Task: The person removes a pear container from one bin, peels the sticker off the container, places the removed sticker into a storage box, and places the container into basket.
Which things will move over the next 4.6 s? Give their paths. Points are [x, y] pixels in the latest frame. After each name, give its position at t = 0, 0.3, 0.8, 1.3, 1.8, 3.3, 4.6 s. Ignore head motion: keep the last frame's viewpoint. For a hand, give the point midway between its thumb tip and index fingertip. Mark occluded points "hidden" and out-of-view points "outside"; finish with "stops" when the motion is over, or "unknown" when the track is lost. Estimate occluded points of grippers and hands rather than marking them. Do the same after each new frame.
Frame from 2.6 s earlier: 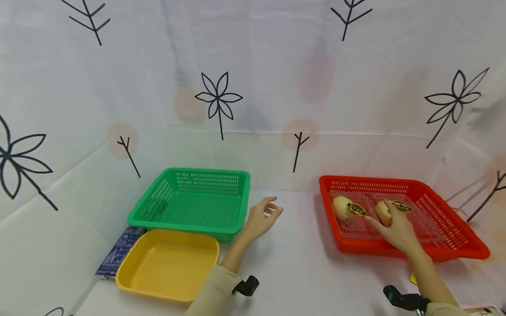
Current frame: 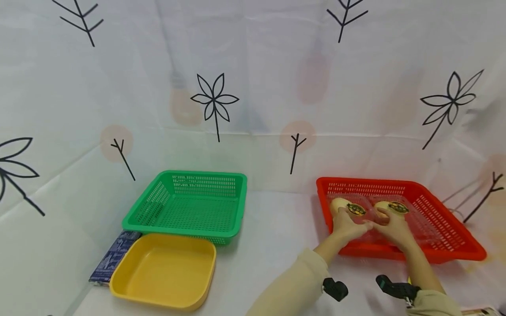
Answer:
clear plastic container with pear: [354, 215] [355, 214] [359, 213] [365, 209] [360, 209] [299, 238] [284, 268]
black and yellow sticker: [356, 209] [357, 207] [363, 203] [370, 200] [365, 199] [302, 231] [287, 260]
left hand: [367, 218] [366, 217] [367, 216] [363, 212] [353, 212] [286, 251] [271, 277]
right hand: [381, 216] [386, 212] [395, 208] [404, 211] [396, 212] [329, 250] [310, 279]

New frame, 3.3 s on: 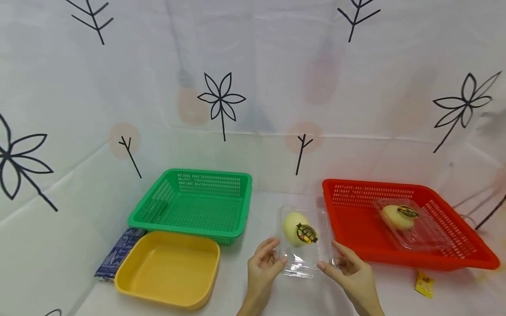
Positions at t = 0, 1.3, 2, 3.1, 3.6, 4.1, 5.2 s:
clear plastic container with pear: [304, 241] [288, 271] stops
black and yellow sticker: [307, 233] [291, 262] [291, 265] stops
left hand: [291, 253] [275, 279] [281, 263] [297, 259] [297, 262] [294, 257] [293, 258]
right hand: [334, 254] [315, 282] [317, 276] [317, 262] stops

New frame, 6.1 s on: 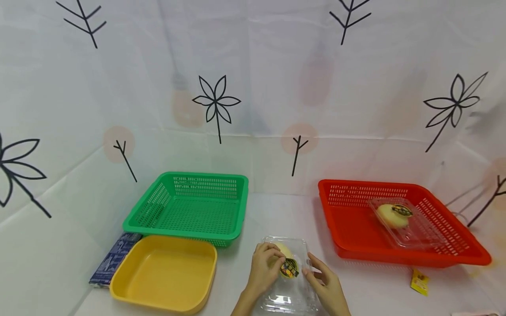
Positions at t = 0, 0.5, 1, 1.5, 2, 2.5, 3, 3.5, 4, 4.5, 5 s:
black and yellow sticker: [289, 268] [289, 268] [289, 268] [288, 267] [286, 267] [286, 268] [284, 267] [283, 266] [282, 265] [281, 264] [278, 261]
left hand: [292, 260] [291, 263] [290, 263] [288, 262] [287, 262] [286, 262] [287, 261] [286, 261] [285, 261] [284, 260] [278, 257]

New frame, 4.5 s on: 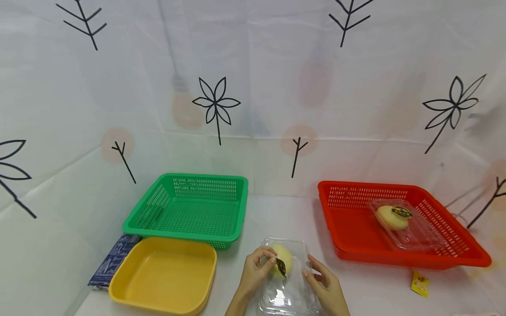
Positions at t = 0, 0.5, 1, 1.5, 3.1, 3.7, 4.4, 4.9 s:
black and yellow sticker: [281, 266] [278, 263] [274, 266] [240, 273] [173, 262] [166, 261] [179, 266] [178, 269]
left hand: [284, 262] [278, 259] [273, 267] [237, 272] [173, 267] [171, 268] [175, 263] [174, 270]

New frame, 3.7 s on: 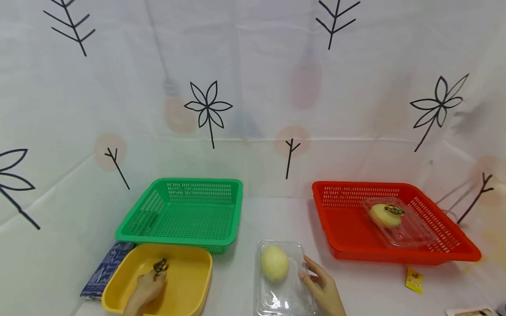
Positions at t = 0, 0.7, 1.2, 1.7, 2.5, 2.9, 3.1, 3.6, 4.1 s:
clear plastic container with pear: [281, 278] [281, 278] [281, 278] [282, 278] [282, 278] [282, 278] [281, 277] [281, 279] [276, 261]
black and yellow sticker: [161, 267] [174, 272] stops
left hand: [166, 274] [170, 269] [169, 277] [172, 262] [246, 273] [269, 285] [269, 285] [270, 288] [261, 270]
right hand: [309, 266] [309, 265] [309, 265] [309, 266] [310, 266] [310, 267] [310, 270] [310, 283] [305, 268]

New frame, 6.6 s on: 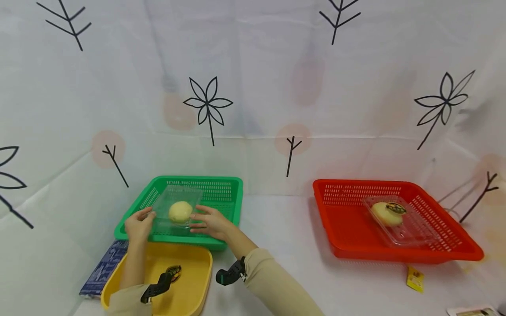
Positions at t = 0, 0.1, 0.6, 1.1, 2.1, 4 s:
clear plastic container with pear: [400, 220] [400, 220] [400, 220] [400, 220] [400, 220] [365, 220]
left hand: [157, 211] [157, 212] [155, 211] [163, 210] [258, 206] [370, 223]
right hand: [199, 211] [199, 211] [198, 213] [219, 206] [365, 209] [394, 221]

